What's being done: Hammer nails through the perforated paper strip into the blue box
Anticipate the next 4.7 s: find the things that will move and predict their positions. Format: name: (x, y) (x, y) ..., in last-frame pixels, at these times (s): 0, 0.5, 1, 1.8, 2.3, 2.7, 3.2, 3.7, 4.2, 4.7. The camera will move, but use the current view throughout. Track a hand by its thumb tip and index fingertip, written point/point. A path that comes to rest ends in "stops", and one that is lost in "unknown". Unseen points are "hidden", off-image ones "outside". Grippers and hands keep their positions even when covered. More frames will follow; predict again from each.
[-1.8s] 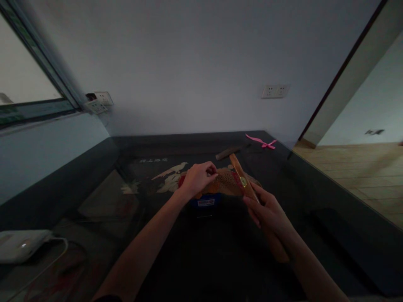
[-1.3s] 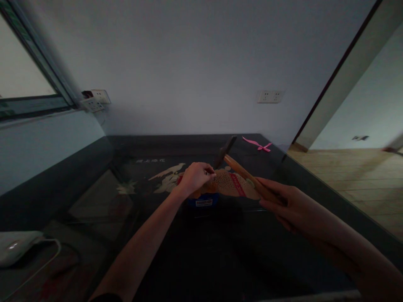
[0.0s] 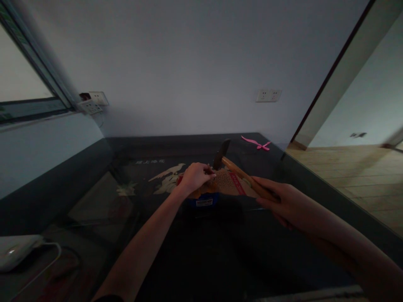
small metal nail: hidden hidden hidden hidden (217, 226) (223, 226) (218, 172) stops
left hand: (214, 176)/(212, 175) (214, 177)/(213, 175) (206, 166)/(205, 166) (198, 218)/(200, 217) (209, 225)/(212, 228) (223, 228)/(225, 228) (220, 167)/(220, 167) (219, 169)/(219, 169) (220, 171)/(219, 171) (219, 175)/(219, 173)
right hand: (254, 201)/(243, 180) (254, 199)/(245, 179) (251, 198)/(245, 178) (251, 189)/(247, 175) stops

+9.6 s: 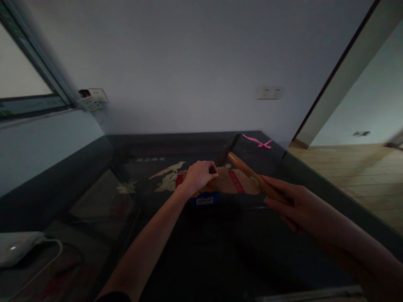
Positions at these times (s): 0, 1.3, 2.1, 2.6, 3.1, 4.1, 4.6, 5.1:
wooden-handled hammer: (255, 177) (275, 230) (253, 213) (243, 200) stops
blue box: (204, 200) (201, 199) (236, 183) stops
brown perforated paper strip: (224, 181) (216, 180) (251, 170) stops
small metal nail: (217, 174) (216, 174) (250, 164) stops
left hand: (217, 175)/(215, 174) (194, 203)/(188, 187) (230, 185)/(226, 170) (219, 203)/(219, 188) (221, 208)/(223, 191) (223, 211)/(224, 193) (222, 211)/(224, 193) (222, 208)/(223, 193)
right hand: (261, 201)/(253, 179) (295, 264)/(285, 235) (255, 216)/(250, 210) (243, 203)/(238, 199) (244, 201)/(239, 198) stops

